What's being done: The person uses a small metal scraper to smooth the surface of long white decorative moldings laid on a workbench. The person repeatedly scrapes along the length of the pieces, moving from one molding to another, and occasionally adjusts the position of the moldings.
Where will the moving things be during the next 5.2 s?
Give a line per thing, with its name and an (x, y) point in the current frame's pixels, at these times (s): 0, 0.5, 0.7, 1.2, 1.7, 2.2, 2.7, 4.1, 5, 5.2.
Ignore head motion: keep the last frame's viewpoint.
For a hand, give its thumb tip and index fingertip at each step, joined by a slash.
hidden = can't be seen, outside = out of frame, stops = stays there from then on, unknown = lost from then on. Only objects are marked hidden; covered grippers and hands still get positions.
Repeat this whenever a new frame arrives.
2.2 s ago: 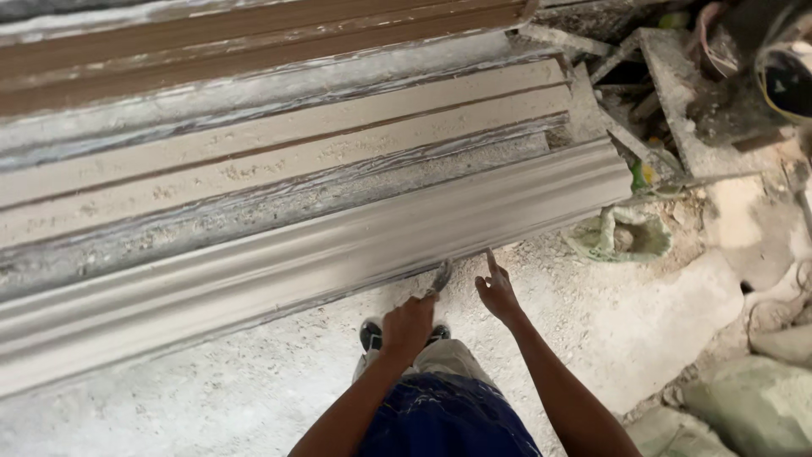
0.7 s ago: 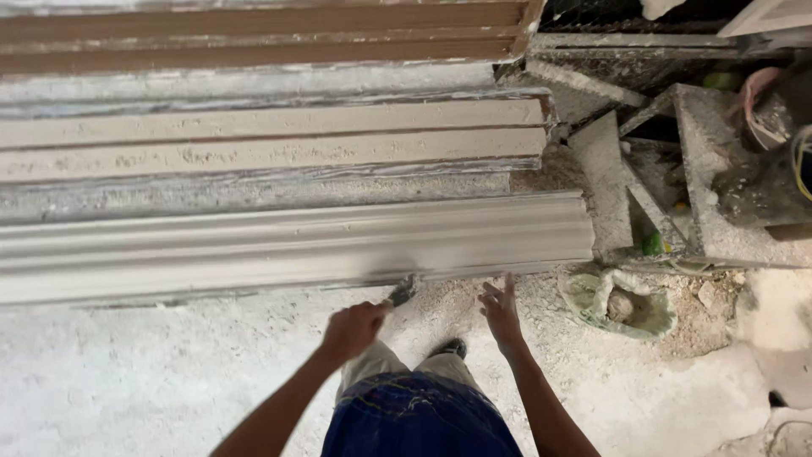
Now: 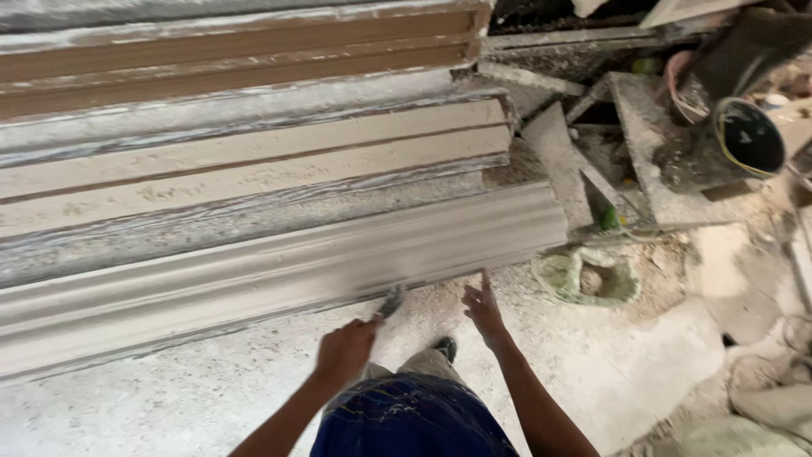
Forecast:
small metal scraper: (384, 311) (412, 303) (449, 294) (474, 290) (481, 285) (493, 289) (495, 283) (536, 260) (544, 267) (551, 267)
left hand: (377, 334)/(382, 324) (407, 323)/(411, 313) (436, 313)/(440, 305) (463, 305)/(467, 298) (468, 302)/(471, 295) (483, 306)/(485, 298) (492, 299)/(492, 293) (529, 281)/(533, 268) (551, 280)/(551, 267) (557, 277)/(557, 266)
right hand: (465, 297)/(488, 271) (466, 301)/(478, 282) (469, 301)/(472, 287) (494, 295)/(495, 284) (514, 290)/(526, 273) (539, 292)/(544, 274) (559, 302)/(557, 288) (573, 315)/(564, 302) (591, 324)/(582, 313) (581, 318)/(573, 305)

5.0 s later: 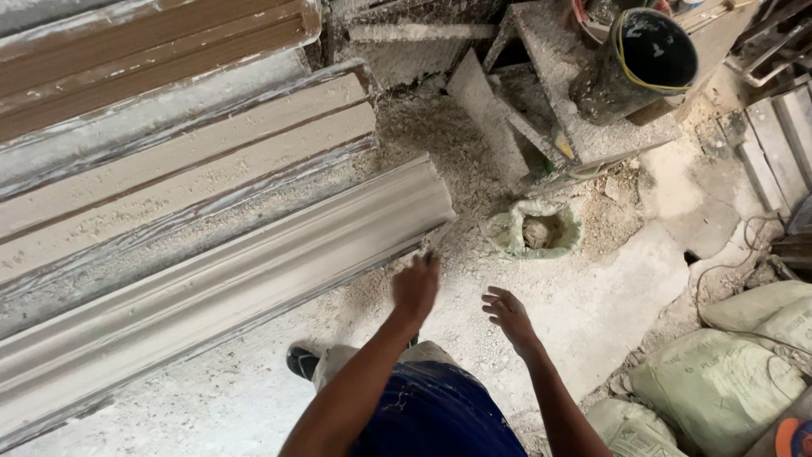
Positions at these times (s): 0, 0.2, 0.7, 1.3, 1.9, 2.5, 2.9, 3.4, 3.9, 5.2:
small metal scraper: (428, 254) (435, 252) (449, 199) (304, 345) (150, 394) (132, 390) (108, 428) (206, 369) (223, 349) (298, 314)
left hand: (436, 266)/(436, 252) (441, 263)/(441, 251) (440, 218)/(438, 197) (305, 367)/(303, 349) (159, 395)/(166, 382) (138, 387)/(148, 388) (109, 430)/(132, 420) (208, 371)/(224, 375) (217, 380)/(214, 363) (290, 339)/(289, 321)
right hand: (492, 300)/(487, 288) (481, 296)/(474, 282) (506, 293)/(501, 282) (391, 312)/(388, 304) (229, 403)/(239, 386) (224, 403)/(234, 380) (269, 376)/(279, 360) (286, 385)/(302, 369) (331, 382)/(336, 366) (401, 383)/(399, 368)

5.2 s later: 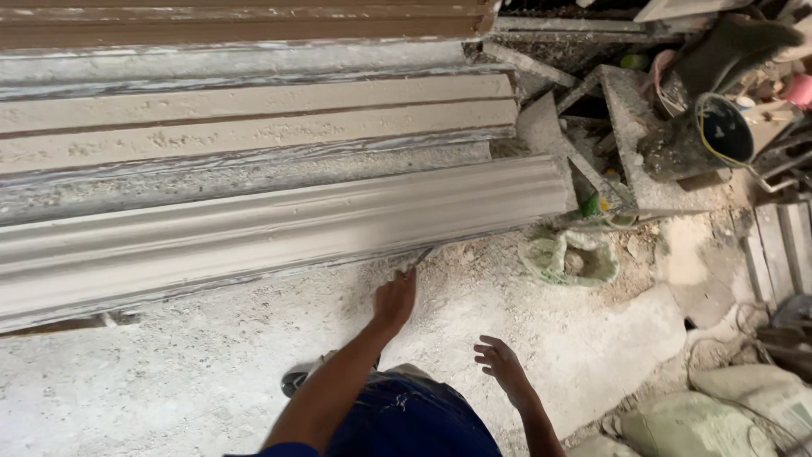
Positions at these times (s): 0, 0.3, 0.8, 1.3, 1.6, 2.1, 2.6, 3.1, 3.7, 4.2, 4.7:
small metal scraper: (414, 264) (424, 263) (473, 251) (466, 248) (417, 280) (187, 449) outside outside outside outside outside
left hand: (402, 284)/(403, 268) (421, 281)/(419, 264) (463, 268)/(460, 262) (458, 265)/(459, 247) (407, 294)/(409, 282) (208, 451)/(185, 455) outside outside outside outside outside
right hand: (488, 347)/(481, 337) (495, 350)/(489, 338) (495, 367)/(490, 355) (485, 355)/(479, 344) (492, 358)/(485, 347) (394, 319)/(398, 326) (229, 355)/(211, 357) outside outside outside outside

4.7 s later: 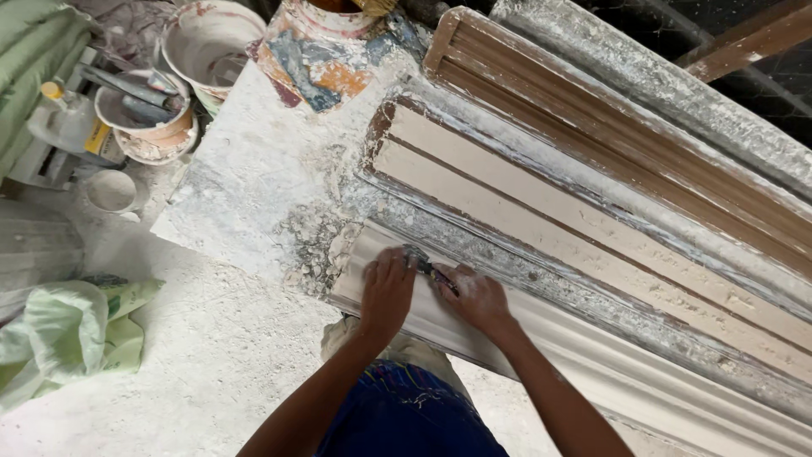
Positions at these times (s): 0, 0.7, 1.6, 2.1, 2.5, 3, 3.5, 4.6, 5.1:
small metal scraper: (429, 269) (436, 280) (312, 203) (229, 175) (176, 146) (167, 177) (391, 235) (426, 270) (449, 282)
left hand: (408, 279)/(411, 257) (415, 282)/(414, 270) (306, 232)/(307, 223) (235, 192)/(224, 174) (177, 155)/(171, 156) (161, 192)/(155, 193) (353, 242)/(360, 233) (389, 256)/(416, 262) (414, 268)/(434, 272)
right hand: (437, 284)/(440, 267) (440, 286)/(444, 272) (407, 323)/(413, 279) (446, 310)/(455, 285) (450, 308)/(456, 286) (452, 311)/(449, 293) (478, 342)/(496, 326) (492, 368)/(538, 356) (490, 367)/(534, 355)

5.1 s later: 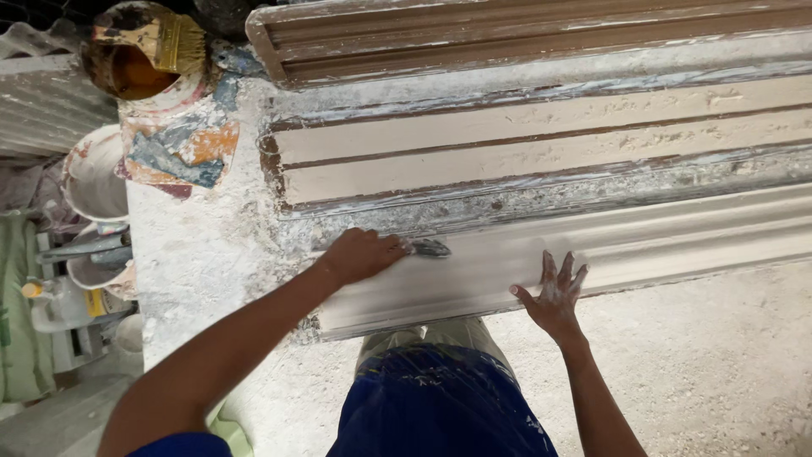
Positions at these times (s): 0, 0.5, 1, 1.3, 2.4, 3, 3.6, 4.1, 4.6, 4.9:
small metal scraper: (415, 248) (447, 243) (510, 236) (464, 244) (618, 225) (633, 222) (575, 219) (590, 215) (635, 213) (714, 197)
left hand: (375, 258)/(397, 248) (413, 250)/(435, 242) (483, 241)/(489, 238) (437, 249)/(452, 240) (587, 230)/(604, 220) (614, 222)/(618, 219) (555, 224)/(557, 222) (571, 219)/(580, 213) (612, 207)/(637, 203) (690, 200)/(702, 194)
right hand: (510, 292)/(548, 254) (508, 293)/(546, 256) (510, 292)/(547, 255) (513, 291)/(546, 255) (696, 286)/(697, 285) (647, 292)/(654, 293) (572, 297)/(579, 293) (613, 308)/(607, 300) (703, 296)/(701, 288) (740, 284)/(738, 275)

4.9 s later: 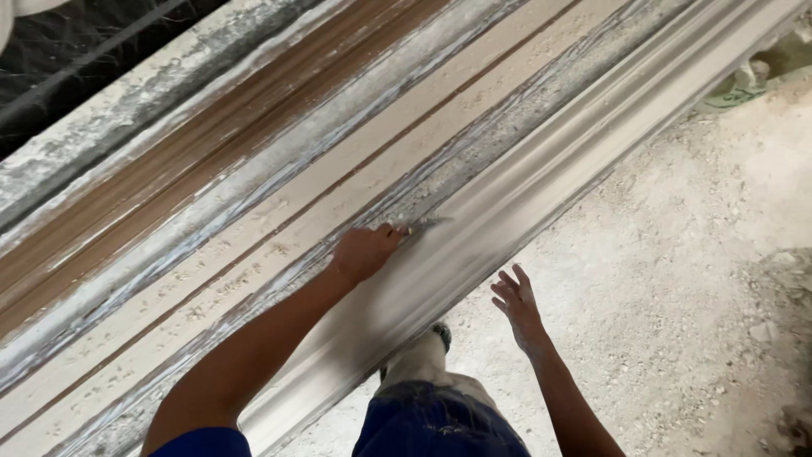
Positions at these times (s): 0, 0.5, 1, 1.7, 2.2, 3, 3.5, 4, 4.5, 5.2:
small metal scraper: (409, 228) (416, 231) (454, 206) (532, 139) (545, 133) (592, 102) (678, 42) (675, 48) (675, 55) outside
left hand: (384, 247)/(397, 232) (389, 250)/(407, 232) (433, 225)/(448, 210) (501, 156)/(517, 142) (524, 151)/(534, 136) (573, 116)/(582, 105) (663, 55)/(660, 54) (657, 62)/(661, 50) (659, 69)/(663, 58) outside
right hand: (503, 287)/(515, 267) (551, 254)/(563, 238) (595, 232)/(609, 223) (636, 160)/(650, 145) (645, 114)/(652, 90) (640, 116)/(640, 96) (713, 61)/(713, 44) (781, 22)/(787, 7) (781, 14)/(792, 5) (775, 22)/(787, 6)

